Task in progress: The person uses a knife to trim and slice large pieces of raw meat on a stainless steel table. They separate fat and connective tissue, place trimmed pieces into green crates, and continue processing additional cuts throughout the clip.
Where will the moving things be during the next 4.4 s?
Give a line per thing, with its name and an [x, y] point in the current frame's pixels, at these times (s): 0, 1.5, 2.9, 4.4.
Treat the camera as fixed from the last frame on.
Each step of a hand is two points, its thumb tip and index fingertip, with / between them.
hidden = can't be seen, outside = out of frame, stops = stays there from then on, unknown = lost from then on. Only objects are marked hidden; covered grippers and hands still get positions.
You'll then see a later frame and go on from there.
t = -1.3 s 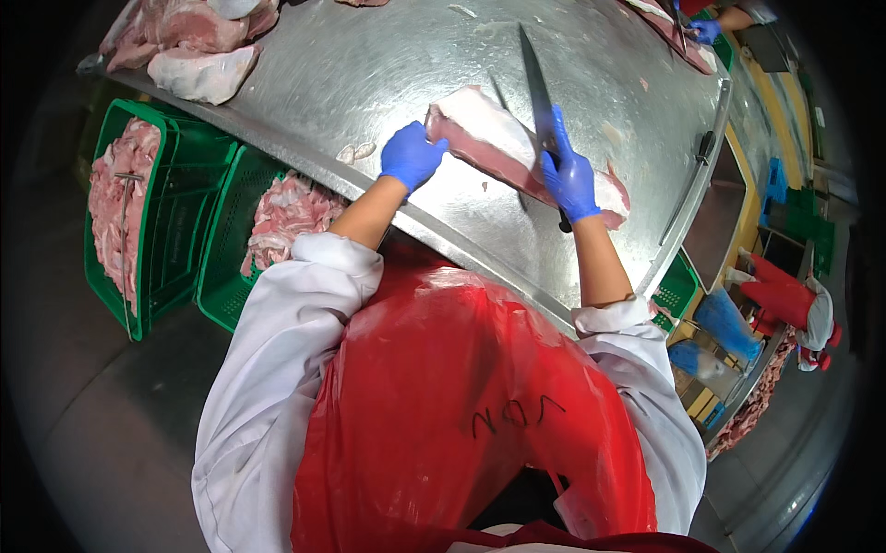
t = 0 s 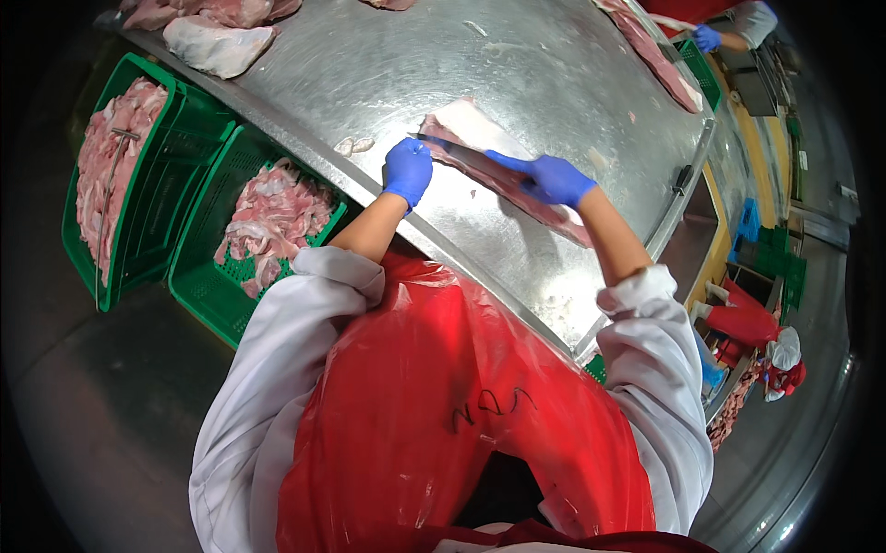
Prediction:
large knife with black handle: [482, 162] [485, 109] [612, 224] [640, 286]
long pork loin with white fat: [501, 166] [501, 161] [518, 170] [520, 178]
left hand: [425, 147]/[423, 150] [440, 132]/[440, 140] [252, 192]/[241, 187] [569, 212]/[574, 195]
right hand: [524, 182]/[486, 154] [501, 148]/[498, 103] [594, 250]/[619, 226] [619, 291]/[646, 284]

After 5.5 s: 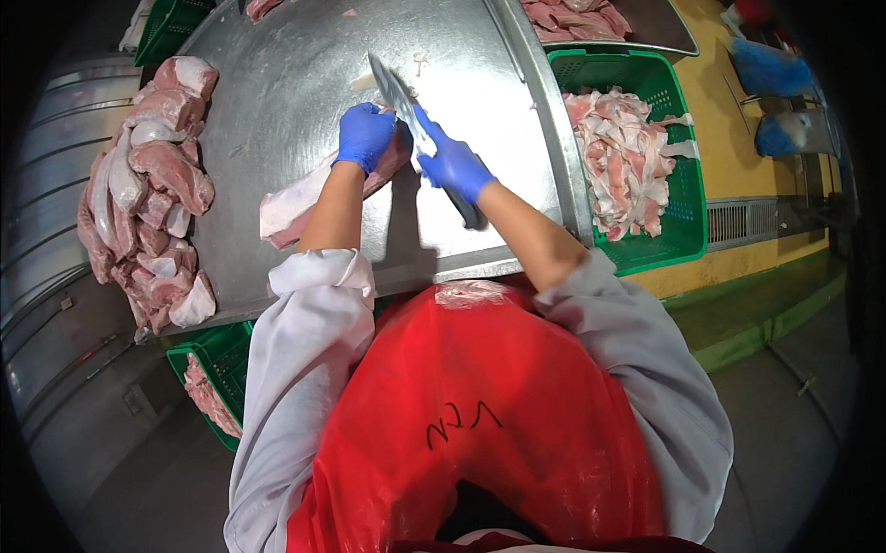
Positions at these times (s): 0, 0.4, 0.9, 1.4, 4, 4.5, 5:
large knife with black handle: [415, 127] [409, 154] [405, 180] [363, 166] [274, 264] [361, 202] [586, 230]
long pork loin with white fat: [330, 182] [348, 176] [335, 174] stops
long strip of white fat: hidden hidden [367, 110] [347, 106] hidden hidden [464, 78]
left hand: [391, 112]/[384, 123] [377, 101]/[373, 112] [365, 90]/[365, 96] [318, 80]/[319, 88] unknown
right hand: [426, 161]/[422, 111] [421, 173]/[409, 127] [408, 188]/[399, 143] [378, 194]/[373, 149] [276, 266]/[263, 225] [401, 249]/[392, 213] [592, 267]/[595, 228]

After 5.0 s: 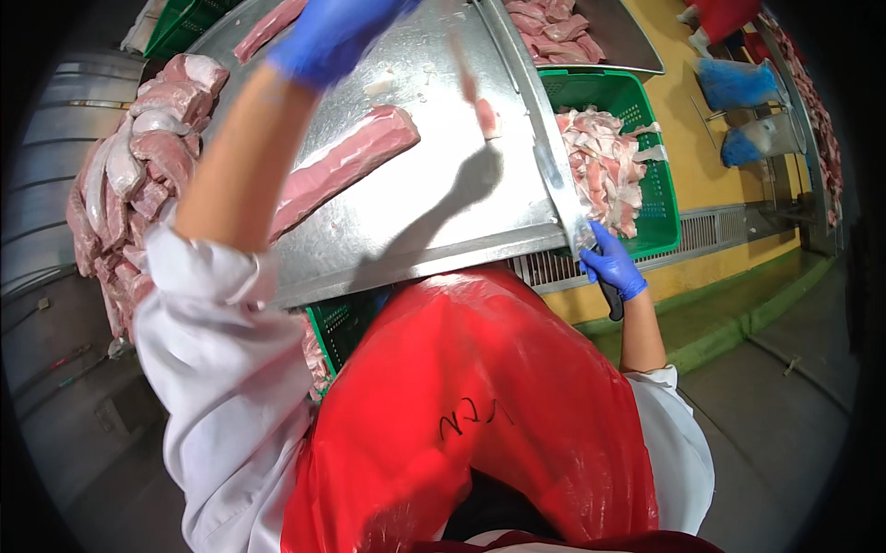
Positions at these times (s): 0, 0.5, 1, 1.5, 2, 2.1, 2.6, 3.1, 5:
large knife with black handle: [573, 221] [420, 171] [308, 195] [386, 251] [291, 174] [287, 206] [293, 235] [310, 279] [406, 128]
long pork loin with white fat: [339, 166] [339, 166] [339, 166] [339, 166] [328, 183] [333, 181] [322, 185] [284, 212] [373, 192]
long strip of white fat: [471, 86] [640, 162] hidden hidden hidden hidden hidden hidden hidden
left hand: [407, 33]/[397, 53] [264, 86]/[266, 73] [213, 278]/[217, 276] [233, 261]/[229, 260] [285, 220]/[286, 226] [286, 221]/[288, 227] [264, 215]/[268, 221] [252, 210]/[255, 215] [341, 240]/[326, 231]
right hand: [580, 253]/[580, 220] [449, 210]/[440, 185] [333, 197]/[305, 183] [418, 246]/[387, 222] [307, 187]/[291, 155] [308, 213]/[289, 187] [302, 245]/[288, 211] [291, 270]/[284, 236] [402, 136]/[405, 106]

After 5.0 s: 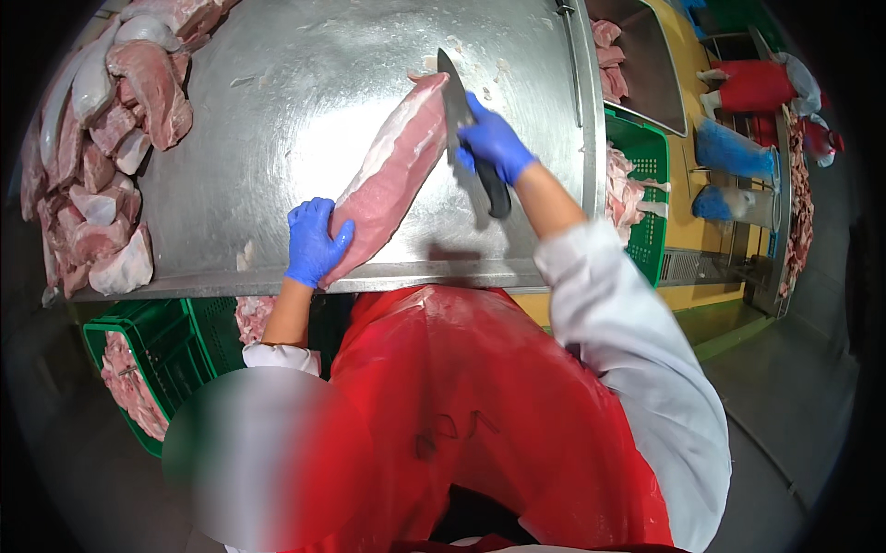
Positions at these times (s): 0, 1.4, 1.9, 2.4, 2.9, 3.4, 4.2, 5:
large knife with black handle: [461, 122] [432, 136] [453, 177] [391, 158] [401, 215] [360, 239] [454, 155] [448, 98]
long pork loin with white fat: [392, 177] [376, 177] [376, 177] [376, 177] [376, 177] [376, 177] [376, 177] [370, 181]
thin strip of pink fat: hidden hidden [378, 103] [375, 107] [330, 119] [280, 159] [682, 237] hidden
left hand: [351, 227]/[333, 213] [389, 79]/[374, 86] [385, 65]/[372, 74] [375, 55]/[369, 62] [322, 49]/[321, 55] [245, 26]/[246, 35] [573, 52]/[568, 29] [397, 103]/[390, 110]
right hand: [458, 131]/[464, 96] [442, 140]/[415, 102] [464, 180]/[432, 140] [418, 176]/[387, 140] [431, 227]/[397, 190] [376, 250]/[341, 217] [453, 178]/[462, 139] [445, 124]/[470, 79]

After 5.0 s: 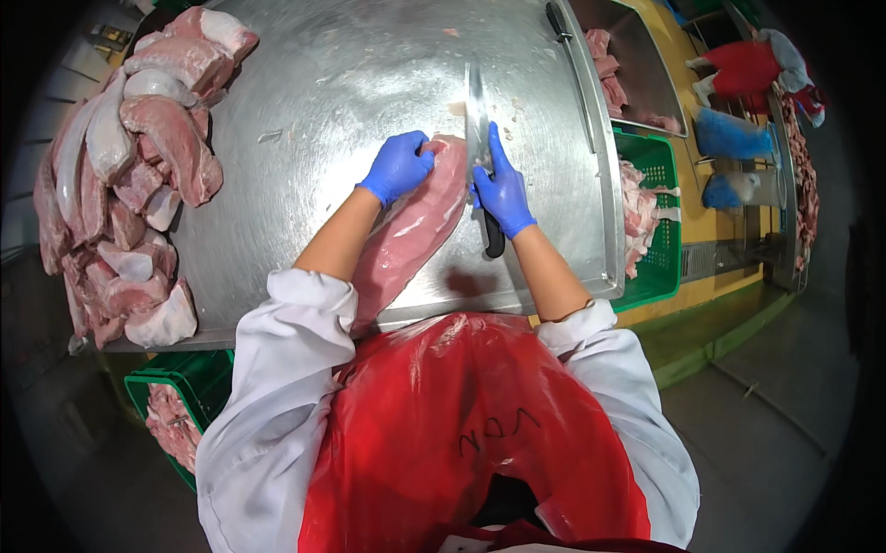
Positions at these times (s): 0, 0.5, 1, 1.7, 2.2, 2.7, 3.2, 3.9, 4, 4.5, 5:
large knife with black handle: [479, 145] [453, 164] [464, 210] [418, 252] [382, 319] [391, 192] [453, 275] [695, 216] [719, 221] [713, 185] [685, 212]
long pork loin with white fat: [413, 228] [414, 241] [412, 235] [379, 252] [379, 252] [379, 252] [379, 252] [490, 157] [606, 86] hidden hidden
strip of pink meat trimming: hidden hidden [446, 149] [409, 178] [233, 301] [265, 417] hidden hidden hidden hidden hidden
left hand: [431, 151]/[424, 159] [445, 162]/[445, 160] [450, 140]/[447, 143] [428, 124]/[427, 126] [115, 305]/[111, 282] [318, 372]/[293, 352] [313, 213]/[307, 201] [492, 127]/[482, 116] [582, 70]/[567, 51] [241, 149]/[210, 154] [225, 162]/[222, 163]
right hand: [479, 170]/[496, 125] [465, 201]/[464, 155] [469, 220]/[460, 182] [443, 271]/[422, 226] [405, 318]/[363, 291] [407, 219]/[397, 178] [489, 297]/[474, 260] [664, 235]/[693, 229] [691, 231]/[716, 227] [701, 205]/[733, 197] [655, 241]/[700, 220]

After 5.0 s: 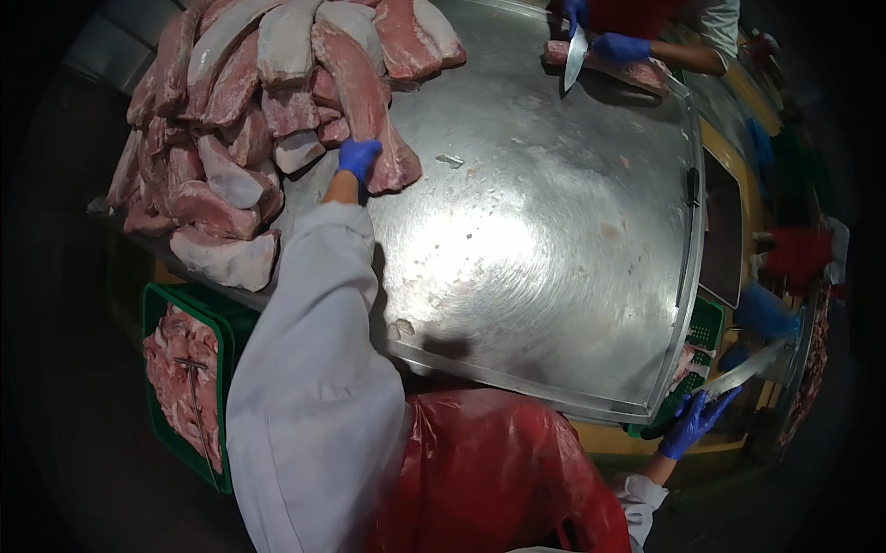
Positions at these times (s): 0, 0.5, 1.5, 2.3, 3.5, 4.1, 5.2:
large knife with black handle: [731, 379] [705, 364] [633, 316] [570, 279] [521, 385] [628, 398] [646, 341]
long pork loin with white fat: [365, 104] [455, 216] [533, 255] [541, 252] [525, 229] [519, 207] [532, 180]
left hand: [381, 149]/[374, 147] [428, 253]/[428, 246] [549, 236]/[546, 201] [549, 229]/[560, 194] [519, 234]/[523, 204] [544, 234]/[556, 211] [558, 192]/[562, 152]
right hand: [705, 393]/[737, 387] [677, 383]/[711, 372] [624, 332]/[644, 304] [574, 284]/[581, 249] [529, 410]/[539, 372] [622, 414]/[646, 382] [641, 373]/[661, 340]

